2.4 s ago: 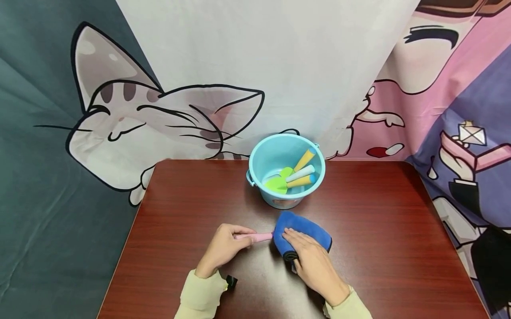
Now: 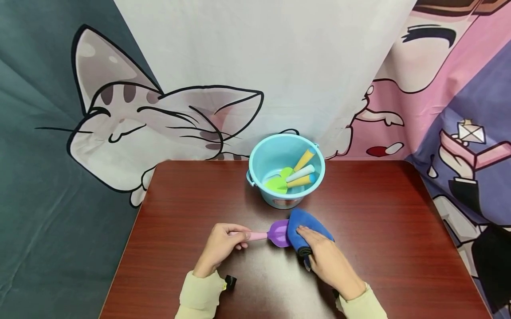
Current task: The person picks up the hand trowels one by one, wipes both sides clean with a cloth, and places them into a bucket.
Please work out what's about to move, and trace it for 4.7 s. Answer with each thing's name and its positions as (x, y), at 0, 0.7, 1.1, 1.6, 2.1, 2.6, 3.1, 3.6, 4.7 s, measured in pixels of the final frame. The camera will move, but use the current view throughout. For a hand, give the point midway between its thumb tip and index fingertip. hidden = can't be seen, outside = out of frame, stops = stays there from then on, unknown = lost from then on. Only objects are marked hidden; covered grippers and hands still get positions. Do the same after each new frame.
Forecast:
folded blue cloth: (308, 234) (322, 235) (325, 234) (324, 234) (314, 231) (301, 229) (299, 233) (306, 232) (301, 233)
left hand: (248, 236) (243, 230) (246, 231) (250, 233) (252, 235) (255, 235) (257, 237) (255, 236) (259, 234)
right hand: (306, 242) (328, 232) (331, 231) (329, 231) (321, 233) (302, 237) (289, 246) (304, 240) (296, 243)

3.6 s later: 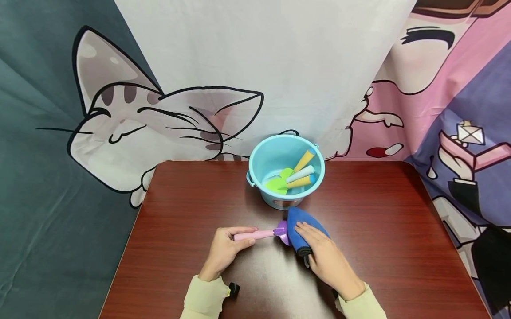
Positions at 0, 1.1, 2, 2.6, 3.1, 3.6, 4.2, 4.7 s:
purple trowel with pink handle: (271, 233) (273, 232) (266, 231) (249, 221) (250, 182) (263, 173) (267, 180) (272, 183)
folded blue cloth: (306, 232) (301, 234) (308, 233) (328, 236) (339, 230) (335, 221) (336, 224) (345, 227)
left hand: (255, 236) (259, 235) (248, 235) (227, 224) (228, 184) (251, 171) (265, 171) (278, 179)
right hand: (304, 240) (296, 243) (309, 240) (332, 232) (347, 218) (347, 207) (351, 210) (375, 214)

